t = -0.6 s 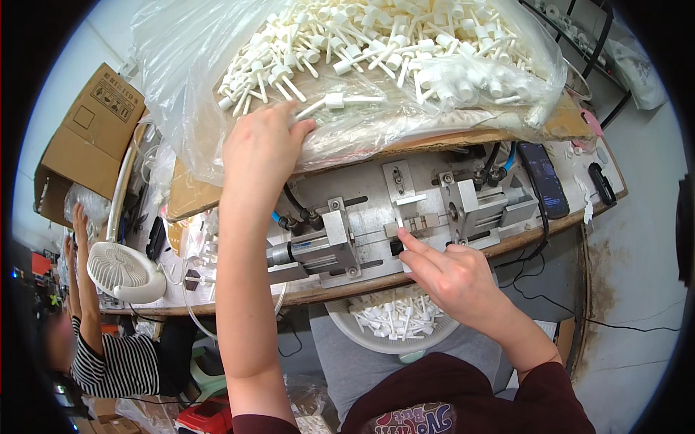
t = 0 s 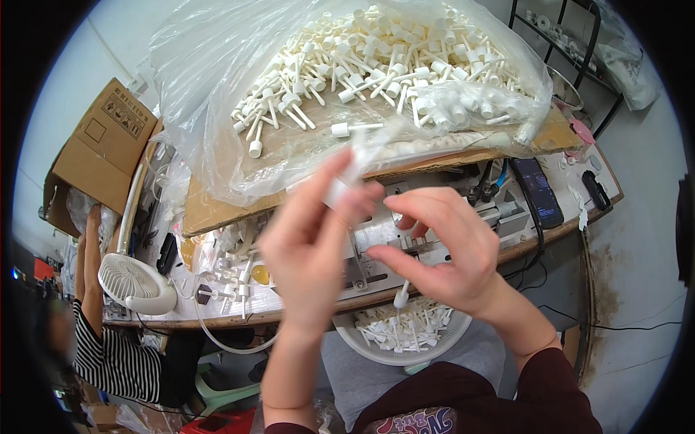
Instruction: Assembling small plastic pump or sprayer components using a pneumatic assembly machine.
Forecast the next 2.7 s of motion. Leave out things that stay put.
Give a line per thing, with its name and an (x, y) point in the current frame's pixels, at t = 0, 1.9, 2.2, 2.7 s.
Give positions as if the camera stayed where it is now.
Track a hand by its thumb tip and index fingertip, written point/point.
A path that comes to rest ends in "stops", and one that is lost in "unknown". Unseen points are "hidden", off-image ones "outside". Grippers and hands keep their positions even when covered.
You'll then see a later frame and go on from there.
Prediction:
white plastic pump part with stem: (343, 184) (443, 222) (433, 214) (433, 206)
left hand: (351, 192)/(339, 154) (422, 319)/(410, 306) (422, 316)/(412, 307) (425, 331)/(415, 324)
right hand: (389, 242)/(398, 206) (389, 56)/(383, 54) (384, 106)/(384, 104) (422, 62)/(412, 55)

